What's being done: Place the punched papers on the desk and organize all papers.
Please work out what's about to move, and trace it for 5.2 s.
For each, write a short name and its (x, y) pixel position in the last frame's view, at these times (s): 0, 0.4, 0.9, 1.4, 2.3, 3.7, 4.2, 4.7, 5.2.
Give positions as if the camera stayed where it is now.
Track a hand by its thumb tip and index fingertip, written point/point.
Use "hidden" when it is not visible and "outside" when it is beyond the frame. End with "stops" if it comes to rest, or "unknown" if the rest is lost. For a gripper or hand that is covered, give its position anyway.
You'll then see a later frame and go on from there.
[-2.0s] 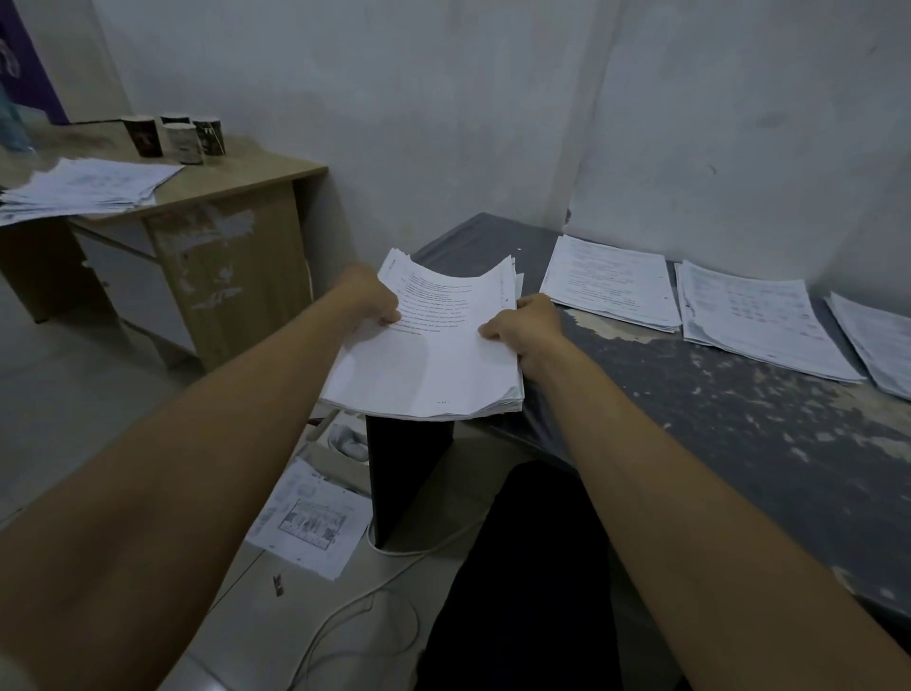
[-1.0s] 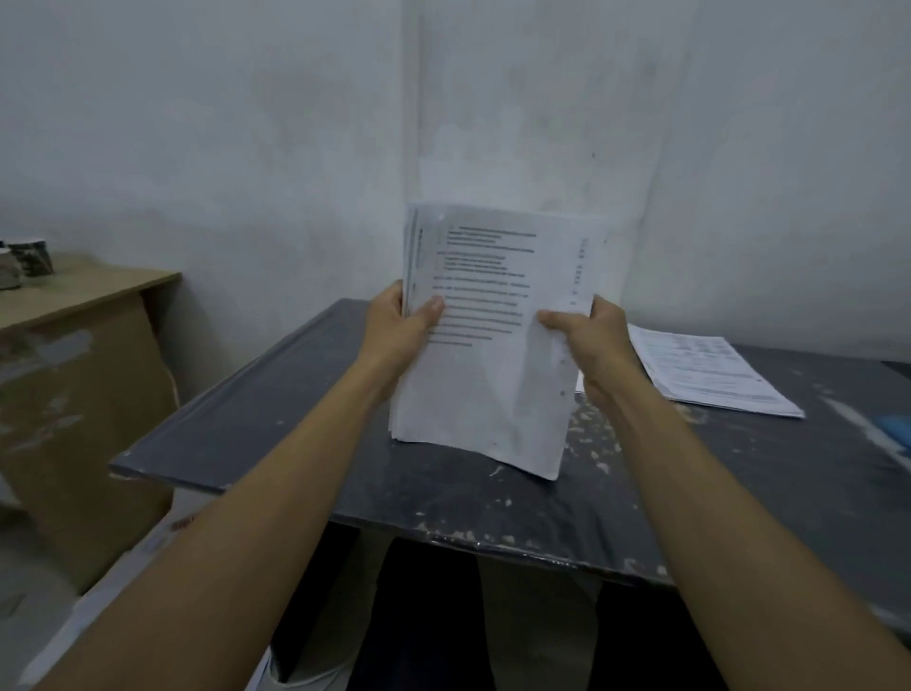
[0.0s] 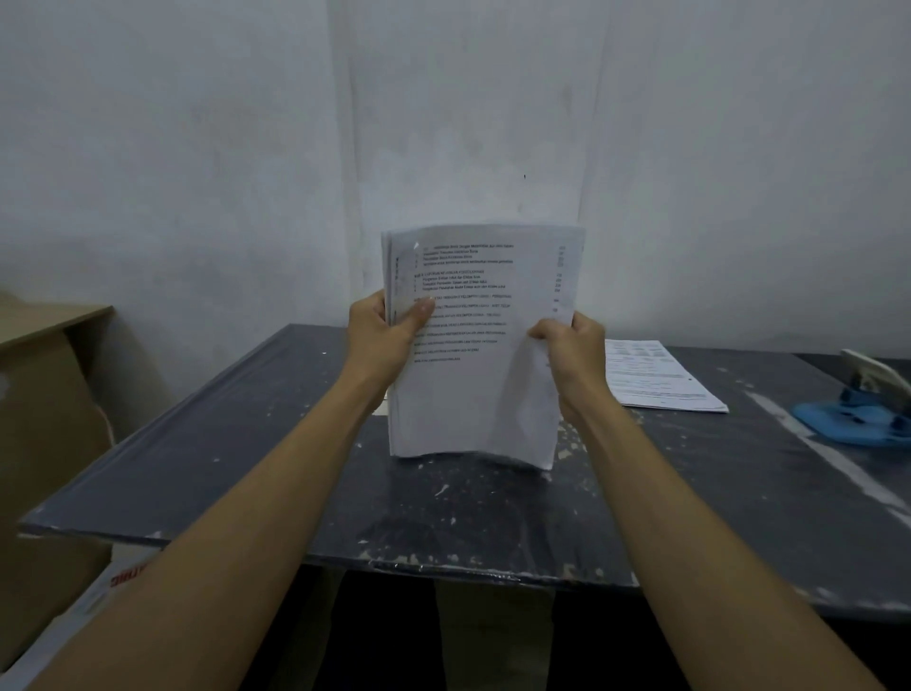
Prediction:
stack of papers with contents page: (478, 343) (490, 351) (490, 351) (492, 351) (486, 353) (495, 346) (594, 351) (646, 371) (642, 385)
left hand: (430, 301)/(427, 292) (437, 288)/(433, 283) (436, 295)/(437, 294) (451, 324)/(447, 317) (460, 278)/(454, 269) (455, 315)/(451, 305) (559, 314)/(556, 312) (605, 351)/(597, 347) (598, 363)/(585, 354)
right hand: (534, 327)/(527, 317) (546, 332)/(541, 325) (540, 324)/(537, 323) (546, 361)/(540, 352) (564, 290)/(575, 203) (540, 330)/(540, 328) (636, 338)/(635, 336) (681, 352)/(683, 355) (681, 373)/(689, 371)

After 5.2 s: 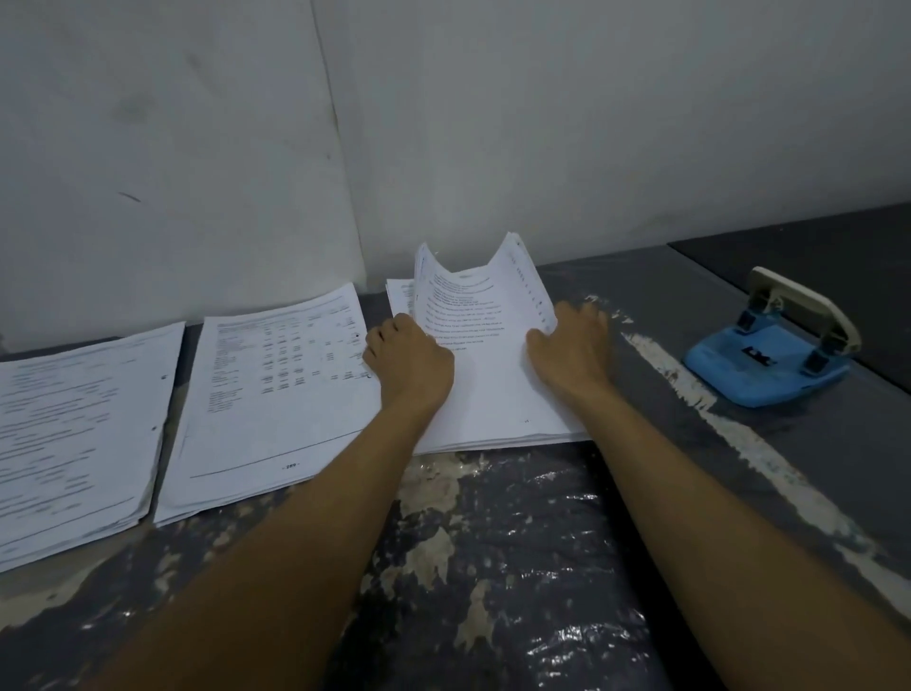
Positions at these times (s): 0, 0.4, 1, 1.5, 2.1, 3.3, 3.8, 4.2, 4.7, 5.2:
stack of papers with contents page: (491, 356) (496, 357) (501, 346) (509, 325) (460, 371) (96, 690) outside outside (164, 552) (303, 431)
stack of printed forms: (400, 293) (400, 293) (499, 244) (495, 179) (459, 26) hidden hidden hidden hidden hidden
left hand: (422, 337)/(404, 323) (430, 330)/(413, 317) (427, 328)/(416, 325) (436, 306)/(402, 278) (321, 316)/(302, 290) outside outside outside outside (175, 427)/(178, 408)
right hand: (541, 329)/(552, 319) (535, 333)/(558, 319) (537, 342)/(542, 317) (554, 336)/(562, 309) (549, 390)/(568, 347) (320, 570)/(323, 530) (354, 614)/(367, 613) (342, 647)/(355, 635) (337, 485)/(314, 464) (398, 391)/(399, 397)

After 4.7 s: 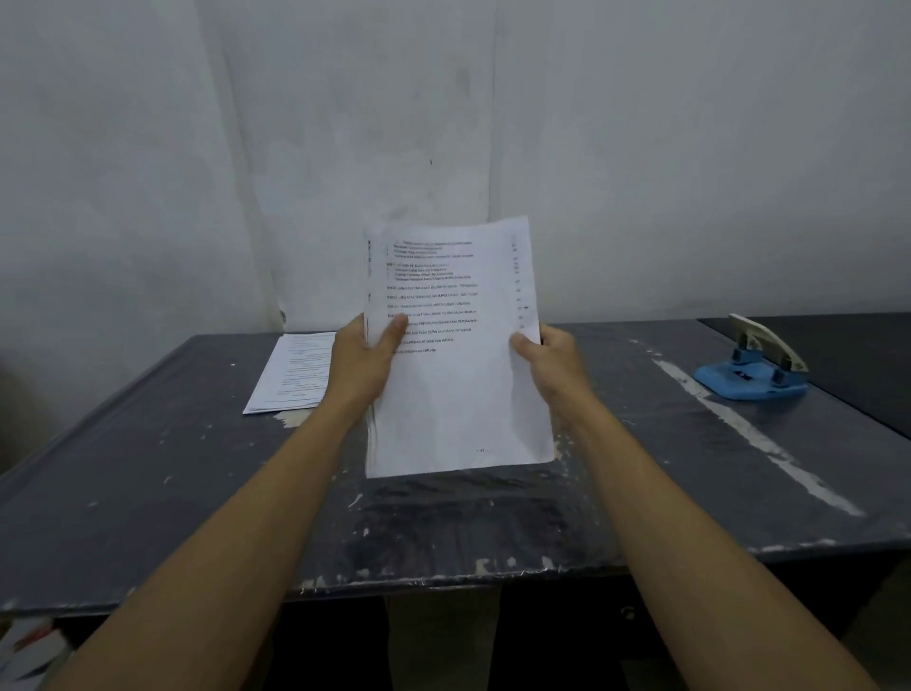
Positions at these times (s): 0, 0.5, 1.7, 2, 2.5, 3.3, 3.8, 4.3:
stack of papers with contents page: (455, 346) (470, 358) (448, 361) (452, 324) (479, 259) (488, 304) (486, 304) (480, 304)
left hand: (400, 311)/(396, 307) (418, 342)/(410, 342) (415, 356)/(401, 350) (420, 328)/(397, 323) (441, 259)/(430, 243) (459, 283)/(449, 277) (463, 289)/(450, 284) (457, 285)/(448, 274)
right hand: (515, 334)/(505, 330) (520, 343)/(518, 349) (470, 347)/(484, 341) (476, 321)/(484, 313) (512, 284)/(523, 270) (523, 311)/(526, 302) (522, 328)/(529, 311) (526, 307)/(541, 283)

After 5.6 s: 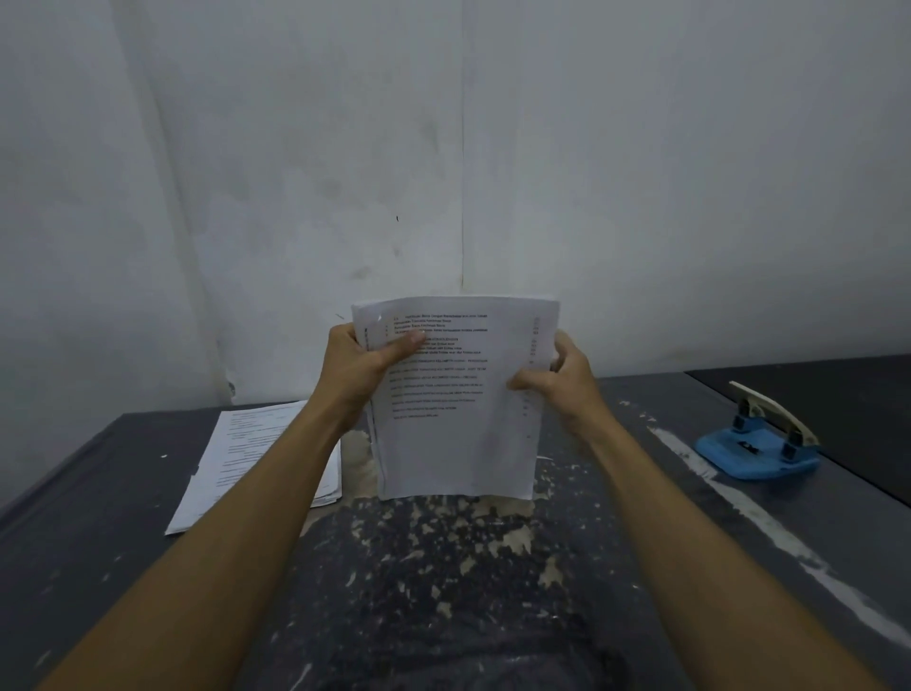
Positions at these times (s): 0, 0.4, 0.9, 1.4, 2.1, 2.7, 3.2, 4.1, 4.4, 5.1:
stack of papers with contents page: (455, 398) (437, 394) (293, 426) (263, 441) (275, 458) (267, 401) (257, 370) stops
left hand: (420, 332)/(412, 325) (385, 375)/(384, 373) (239, 412)/(233, 411) (212, 428)/(211, 424) (213, 450)/(208, 447) (218, 408)/(195, 404) (198, 358)/(190, 352) (208, 354)/(201, 346) stops
right hand: (510, 381)/(524, 342) (476, 394)/(478, 385) (346, 392)/(354, 397) (313, 413)/(316, 414) (314, 437)/(324, 429) (305, 402)/(315, 376) (315, 365)/(319, 351) (315, 355)/(314, 342) (311, 368)/(316, 353) (324, 363)/(317, 357)

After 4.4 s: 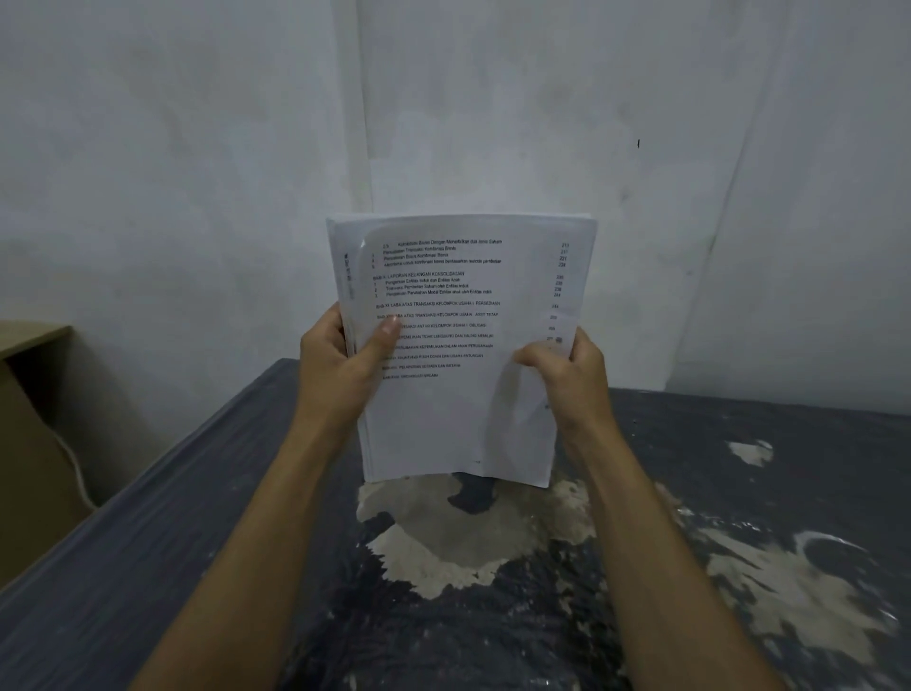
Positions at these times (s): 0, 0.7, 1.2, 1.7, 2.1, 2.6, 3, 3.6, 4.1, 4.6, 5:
stack of papers with contents page: (458, 348) (454, 346) (454, 347) (450, 347) (453, 332) (454, 320) (464, 326) (465, 334) (492, 349) (580, 438) (602, 455)
left hand: (394, 319)/(385, 303) (388, 314)/(385, 301) (383, 304)/(379, 286) (391, 352)/(385, 336) (402, 385)/(397, 364) (412, 390)/(404, 366) (408, 393)/(405, 368) (385, 306)/(390, 308) (408, 329)/(398, 366) (518, 395)/(501, 403) (542, 415)/(513, 409)
right hand: (518, 349)/(524, 328) (532, 343)/(524, 334) (533, 326)/(533, 309) (508, 372)/(515, 356) (507, 393)/(510, 374) (507, 392)/(504, 369) (500, 380)/(510, 360) (534, 334)/(523, 331) (568, 337)/(555, 339) (644, 425)/(643, 431) (662, 441)/(687, 445)

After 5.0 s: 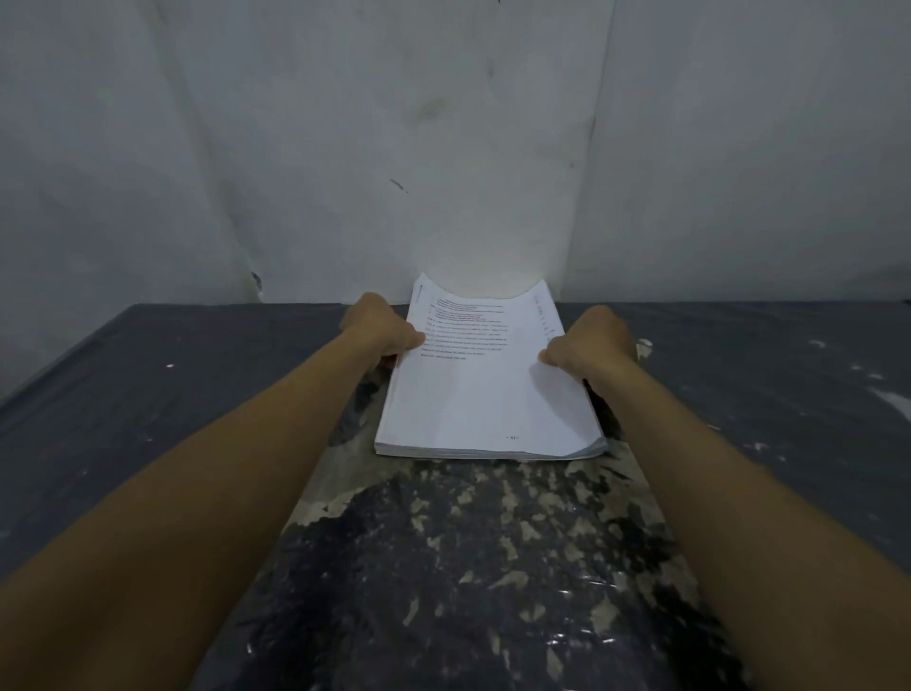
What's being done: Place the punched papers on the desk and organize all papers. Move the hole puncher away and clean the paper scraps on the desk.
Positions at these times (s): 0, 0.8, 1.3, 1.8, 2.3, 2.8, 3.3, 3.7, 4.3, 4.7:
blue hole puncher: hidden outside outside outside outside outside (821, 366) (750, 375) stops
left hand: (426, 337)/(390, 333) (467, 308)/(453, 305) (717, 342)/(697, 352) outside outside outside (866, 422)/(816, 354) (770, 420)/(738, 368) outside outside
right hand: (545, 349)/(567, 351) (593, 336)/(605, 346) (861, 388)/(874, 409) outside outside outside outside (849, 384)/(852, 361) outside outside

